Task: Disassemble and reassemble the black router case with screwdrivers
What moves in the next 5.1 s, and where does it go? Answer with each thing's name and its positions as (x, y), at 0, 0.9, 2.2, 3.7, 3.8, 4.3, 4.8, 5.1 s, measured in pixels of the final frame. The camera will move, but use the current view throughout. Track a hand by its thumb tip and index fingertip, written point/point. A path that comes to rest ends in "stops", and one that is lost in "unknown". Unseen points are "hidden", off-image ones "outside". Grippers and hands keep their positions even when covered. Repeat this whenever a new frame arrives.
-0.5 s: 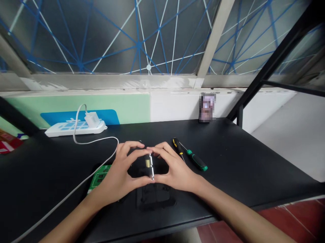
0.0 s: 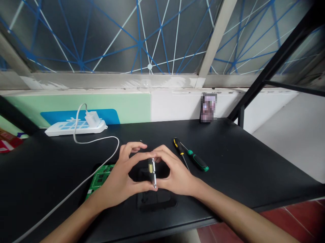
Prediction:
silver metal plate with yellow pad: (153, 172) (150, 160) (151, 164) (157, 172) (155, 171) (149, 163) (150, 160) (150, 163)
left hand: (155, 184)/(155, 157) (145, 167)/(146, 152) (145, 169)/(146, 154) (160, 187)/(155, 159) (159, 185)/(155, 159) (150, 172)/(148, 154) (145, 169)/(144, 153) (144, 171)/(146, 154)
right hand: (147, 186)/(147, 158) (157, 169)/(156, 149) (153, 179)/(154, 154) (147, 190)/(146, 159) (147, 188)/(147, 159) (151, 176)/(150, 154) (155, 173)/(154, 150) (155, 176)/(153, 152)

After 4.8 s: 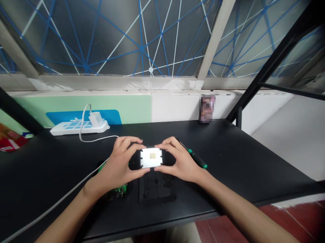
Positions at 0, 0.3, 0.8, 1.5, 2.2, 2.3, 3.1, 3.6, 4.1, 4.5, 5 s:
silver metal plate with yellow pad: (151, 157) (151, 160) (151, 160) (156, 179) stops
yellow and black screwdriver: (180, 147) (180, 147) (180, 147) hidden hidden hidden (175, 142) (177, 143) (177, 142) (177, 142) (175, 145)
left hand: (146, 166)/(146, 151) (146, 168)/(148, 152) (146, 168)/(148, 153) (151, 191)/(149, 177) (152, 191)/(151, 176) (153, 190)/(151, 176) (157, 214)/(161, 175) (153, 217)/(158, 179) (152, 217)/(158, 176) (152, 212)/(158, 176) (151, 212)/(158, 175)
right hand: (156, 170)/(155, 148) (156, 172)/(154, 149) (156, 172)/(154, 150) (163, 194)/(160, 172) (160, 196)/(159, 172) (160, 196)/(159, 171) (169, 147)/(172, 137) (172, 143)/(177, 139) (176, 141)/(176, 136) (181, 134)/(181, 122) (178, 140)/(182, 128)

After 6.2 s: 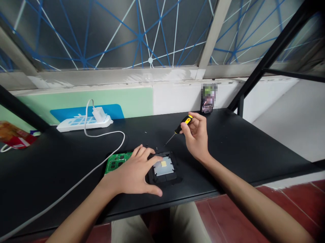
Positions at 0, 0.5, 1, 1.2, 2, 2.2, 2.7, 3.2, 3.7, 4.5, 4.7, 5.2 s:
left hand: (162, 195)/(164, 160) (165, 182)/(164, 161) (167, 182)/(168, 160) (168, 183)/(168, 160) (169, 181)/(169, 161) stops
right hand: (183, 125)/(188, 115) (184, 122)/(187, 114) (181, 124)/(184, 115) stops

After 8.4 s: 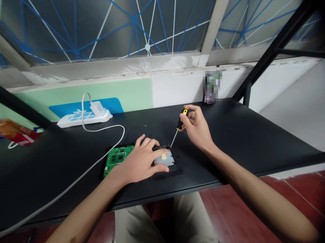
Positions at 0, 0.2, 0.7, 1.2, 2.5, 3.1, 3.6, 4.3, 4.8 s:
yellow and black screwdriver: (179, 125) (179, 125) (180, 124) (180, 125) (176, 128) (174, 135) stops
left hand: (169, 168)/(169, 153) (169, 168)/(169, 153) (168, 165)/(169, 153) (168, 165)/(169, 153) (168, 167)/(169, 153) (167, 190)/(165, 145) stops
right hand: (181, 115)/(184, 109) (181, 114)/(184, 109) (182, 114)/(184, 108) (181, 115)/(184, 109) (179, 122)/(180, 108) (177, 135)/(175, 116) (180, 131)/(177, 116) (179, 130)/(176, 117) (179, 129)/(176, 112)

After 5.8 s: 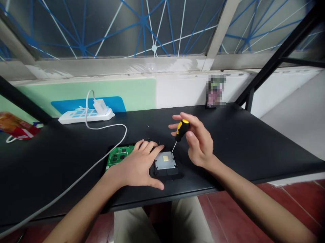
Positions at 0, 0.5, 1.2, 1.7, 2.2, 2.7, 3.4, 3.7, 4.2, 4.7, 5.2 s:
right hand: (188, 133)/(183, 115) (177, 138)/(182, 122) (175, 139)/(183, 123) (181, 133)/(184, 116) (190, 130)/(187, 112) (188, 134)/(184, 119) (187, 133)/(184, 120) (180, 134)/(182, 117) (187, 133)/(183, 117) (187, 135)/(183, 120) (179, 135)/(183, 120)

